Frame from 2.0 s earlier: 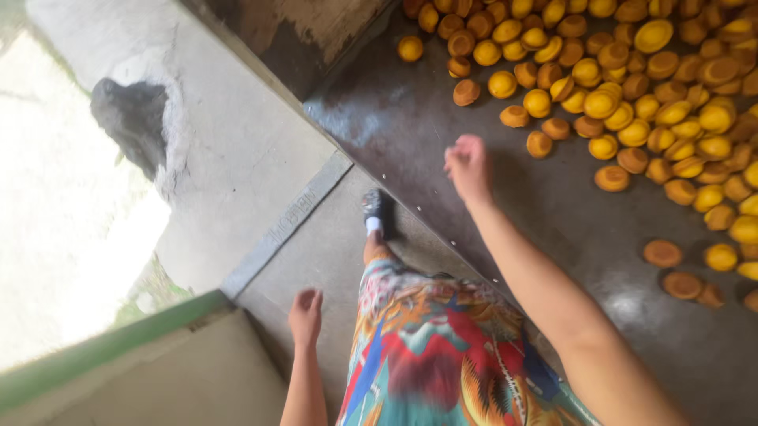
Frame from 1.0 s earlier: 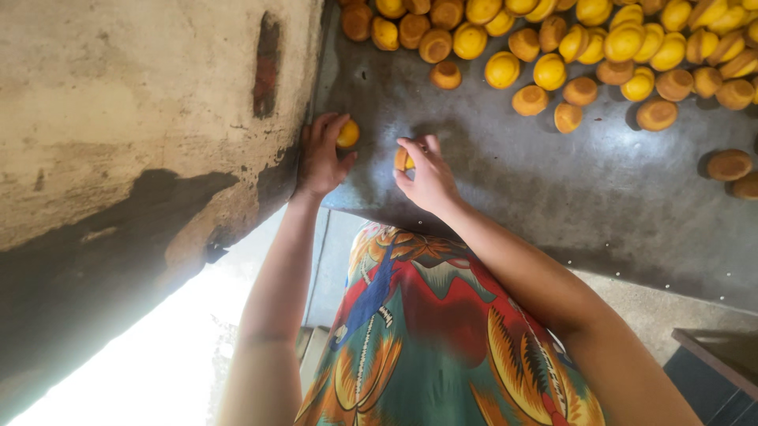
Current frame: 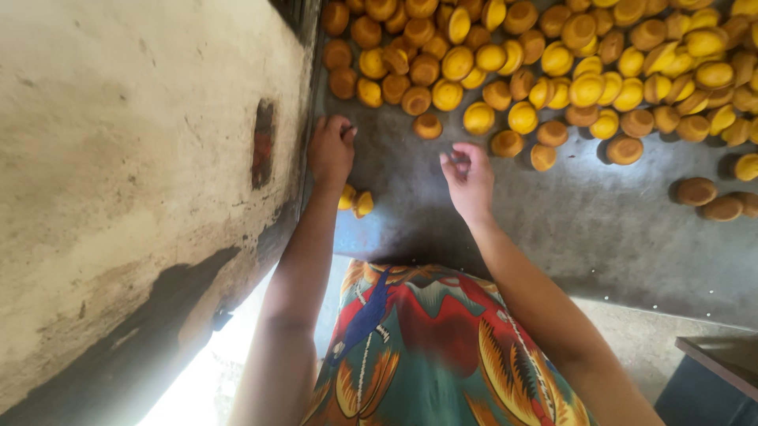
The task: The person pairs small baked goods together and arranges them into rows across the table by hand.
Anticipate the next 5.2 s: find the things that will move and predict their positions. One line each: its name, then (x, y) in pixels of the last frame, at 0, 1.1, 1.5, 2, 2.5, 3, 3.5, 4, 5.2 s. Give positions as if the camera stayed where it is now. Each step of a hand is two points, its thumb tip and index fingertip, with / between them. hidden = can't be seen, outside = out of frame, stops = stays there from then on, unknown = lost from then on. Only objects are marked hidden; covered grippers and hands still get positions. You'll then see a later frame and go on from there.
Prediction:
small round yellow cake: (370, 92) (370, 92) (370, 92) (371, 104) (360, 152) (378, 214) (380, 221) (387, 214) (387, 214)
small round yellow cake: (428, 125) (428, 125) (445, 156) (510, 205) (452, 212) (419, 223) (398, 227) (406, 219) (406, 219)
small round yellow cake: (343, 82) (343, 82) (343, 82) (343, 82) (343, 82) (343, 82) (343, 82) (353, 95) (342, 172)
small round yellow cake: (447, 95) (447, 95) (447, 95) (447, 95) (447, 95) (447, 95) (447, 95) (417, 136) (371, 173)
left hand: (354, 130)/(347, 126) (295, 321)/(306, 278) (391, 129)/(380, 90) (389, 97)/(376, 85) (365, 168)/(359, 137) (377, 239)/(386, 205) (383, 241)/(383, 193) (353, 105)/(341, 87) (352, 185)/(345, 152)
right hand: (439, 158)/(454, 147) (424, 135)/(441, 116) (420, 163)/(446, 137) (485, 207)/(493, 195) (455, 198)/(450, 189) (409, 229)/(423, 213) (394, 219)/(416, 194) (414, 149)/(418, 132) (364, 189)/(371, 157)

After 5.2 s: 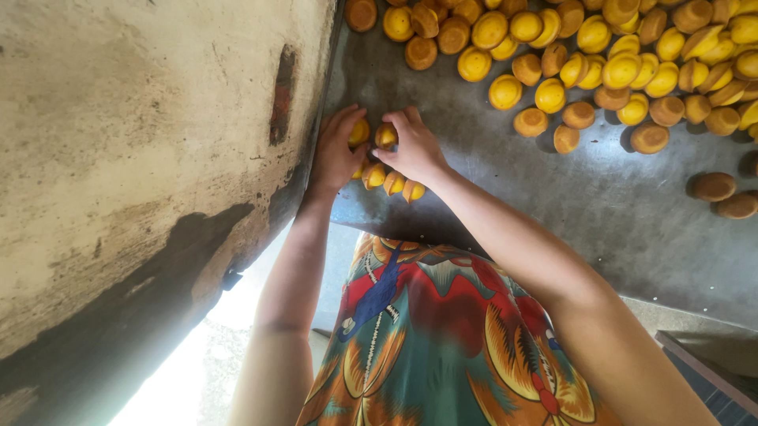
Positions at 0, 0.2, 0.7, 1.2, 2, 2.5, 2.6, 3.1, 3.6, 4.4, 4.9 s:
small round yellow cake: (361, 13) (361, 13) outside (377, 47) (397, 149) (407, 145) stops
small round yellow cake: (420, 52) (420, 52) (424, 63) (462, 137) (418, 150) (427, 146) stops
small round yellow cake: (399, 22) (399, 22) (399, 22) (399, 22) (399, 22) (428, 40) (411, 46) (364, 96) (373, 82) hidden hidden
small round yellow cake: (474, 64) (474, 64) (474, 64) (474, 64) (474, 64) (464, 82) (459, 91) (394, 94) (392, 88) hidden hidden
small round yellow cake: hidden hidden hidden hidden hidden (407, 17) (407, 17) (407, 17) (407, 17) (423, 68) (416, 100)
small round yellow cake: hidden hidden hidden (458, 32) (458, 32) (458, 32) (458, 32) (458, 32) (458, 32) (458, 38) (443, 103)
left hand: (365, 148)/(362, 111) (365, 147)/(365, 103) (382, 34)/outside (393, 56)/(369, 24) (397, 168)/(412, 127) (435, 55)/(434, 29) (418, 63)/(410, 41) (371, 108)/(367, 63) (376, 113)/(377, 52) (422, 88)/(426, 42) (409, 119)/(421, 80)
right hand: (377, 153)/(388, 119) (376, 151)/(386, 113) (423, 56)/(452, 49) (457, 154)/(466, 134) (420, 149)/(438, 133) (464, 99)/(469, 71) (459, 109)/(463, 81) (385, 106)/(399, 74) (394, 97)/(413, 64) (453, 57)/(465, 26) (435, 106)/(451, 95)

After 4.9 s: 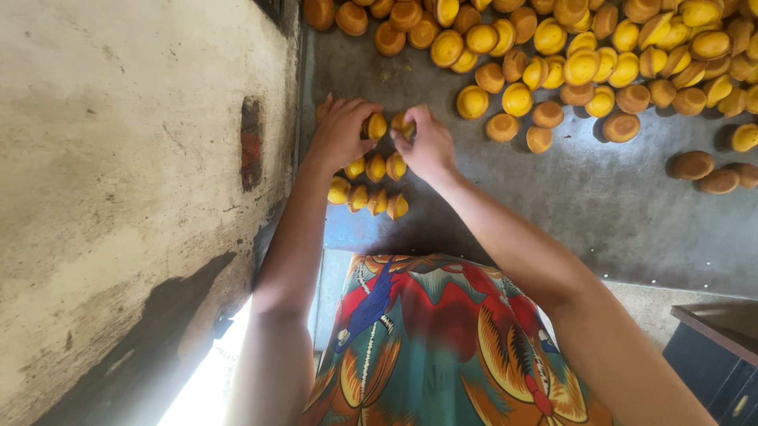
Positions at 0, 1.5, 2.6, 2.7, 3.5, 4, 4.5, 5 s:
small round yellow cake: (447, 49) (390, 87) (361, 91) stops
small round yellow cake: hidden (356, 34) (366, 42) (380, 70) (386, 81) stops
small round yellow cake: hidden (386, 37) (403, 70) (405, 79) (413, 85) (404, 87) stops
small round yellow cake: hidden hidden hidden hidden hidden hidden outside (347, 24)
left hand: (371, 146)/(378, 108) (339, 83)/(335, 57) (373, 63)/(361, 24) (385, 86)/(380, 48) (380, 104)/(395, 64) (364, 48)/(366, 2) outside (361, 34)/(338, 16)
right hand: (395, 131)/(409, 118) (384, 100)/(395, 85) (399, 81)/(412, 54) (400, 95)/(413, 66) (407, 92)/(425, 81) (422, 63)/(436, 53) (385, 10)/outside outside

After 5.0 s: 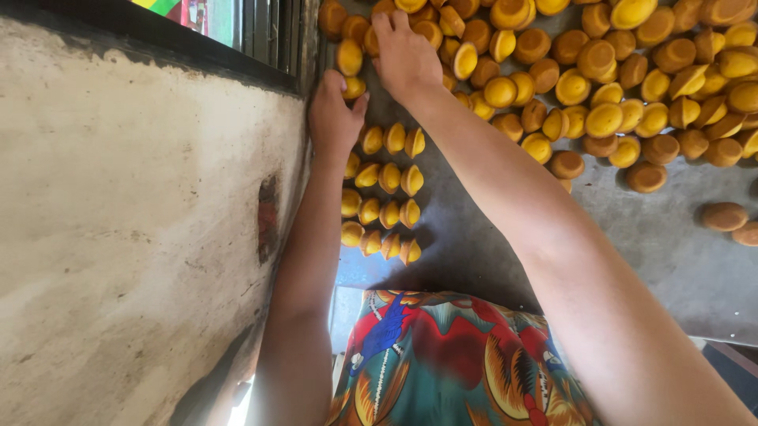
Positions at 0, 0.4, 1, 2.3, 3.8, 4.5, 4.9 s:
small round yellow cake: (349, 57) (349, 57) (356, 70) hidden (322, 152) stops
small round yellow cake: (352, 88) (341, 92) hidden (371, 101) hidden (338, 152) (338, 152)
small round yellow cake: (374, 41) (369, 62) (412, 117) (393, 106) hidden (359, 152) (359, 152)
small round yellow cake: hidden hidden hidden (394, 64) (413, 124) (381, 155) (381, 155)
small round yellow cake: hidden hidden hidden (486, 161) (448, 151) (405, 166) (405, 166)
small round yellow cake: hidden hidden hidden hidden hidden (475, 194) (454, 198)
small round yellow cake: (516, 185) (516, 185) (516, 185) (516, 185) (516, 185) (497, 191) (472, 234)
left hand: (366, 96)/(342, 81) (356, 102)/(332, 72) (366, 86)/(340, 44) (375, 118)/(373, 79) (401, 138)/(410, 117) (456, 216)/(466, 183) (449, 222)/(457, 202)
right hand: (376, 62)/(380, 21) (377, 81)/(379, 41) (411, 110)/(426, 109) (382, 116)/(403, 105) (436, 158)/(449, 133) (488, 213)/(501, 196) (464, 264)/(483, 240)

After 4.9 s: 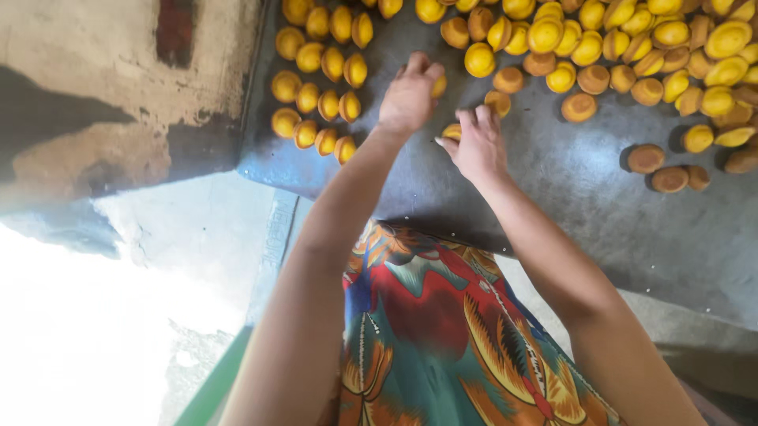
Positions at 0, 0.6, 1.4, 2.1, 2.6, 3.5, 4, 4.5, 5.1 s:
small round yellow cake: (436, 85) (324, 127) (364, 165) (353, 167) stops
small round yellow cake: (454, 133) (440, 154) (402, 163) (373, 172) stops
small round yellow cake: hidden hidden hidden hidden hidden (500, 148) (500, 148) (500, 148) (453, 150)
small round yellow cake: hidden hidden hidden hidden hidden (518, 192) (522, 219) (506, 234) (476, 223)
left hand: (429, 101)/(438, 77) (340, 145)/(314, 102) (358, 183)/(372, 146) (426, 76)/(432, 31) (444, 82)/(451, 38) (484, 212)/(494, 188) (486, 230)/(493, 214) (439, 209)/(451, 186) (435, 163)/(447, 135)
right hand: (441, 144)/(460, 112) (450, 147)/(459, 143) (390, 166)/(406, 154) (486, 52)/(505, 36) (448, 99)/(462, 68) (471, 213)/(496, 198) (481, 235)/(508, 225) (478, 242)/(503, 232) (474, 218)/(458, 213)

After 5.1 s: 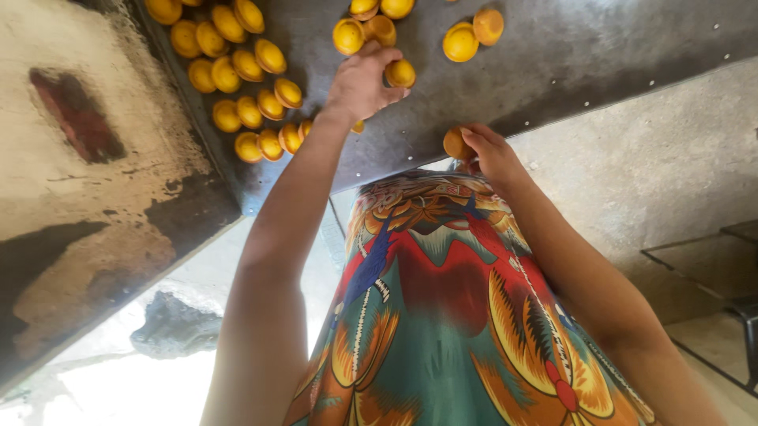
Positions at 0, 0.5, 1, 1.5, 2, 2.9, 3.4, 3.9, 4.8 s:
small round yellow cake: (400, 73) (370, 115) (363, 135) stops
small round yellow cake: (458, 143) (399, 106) (381, 132) stops
small round yellow cake: (348, 37) (348, 37) (332, 53) (394, 115) (395, 126) (395, 126) (395, 126) (395, 126) hidden
small round yellow cake: (461, 43) (461, 43) (448, 66) (431, 119) (415, 118) (415, 118) (415, 118) (415, 118) hidden
small round yellow cake: (379, 31) (379, 31) (379, 31) (379, 31) (379, 31) (426, 75) (440, 107) (435, 109) hidden
small round yellow cake: (488, 26) (488, 26) (488, 26) (488, 26) (488, 26) (493, 83) (460, 99) (456, 105) hidden
small round yellow cake: (364, 7) (364, 7) (364, 7) (364, 7) (364, 7) (364, 7) (364, 7) outside (502, 80)
small round yellow cake: outside outside outside outside outside outside outside outside (533, 64)
left hand: (399, 93)/(397, 54) (368, 136)/(371, 97) (344, 88)/(330, 36) (400, 135)/(394, 92) (396, 128)/(385, 84) (432, 94)/(423, 61) (439, 128)/(437, 97) (352, 38)/outside (486, 113)/(481, 76)
right hand: (469, 130)/(454, 130) (393, 116)/(403, 93) (439, 85)/(446, 47) (425, 132)/(431, 105) (435, 106)/(448, 79) (480, 96)/(499, 96) (456, 114)/(474, 98) (433, 35)/outside (507, 92)/(512, 75)

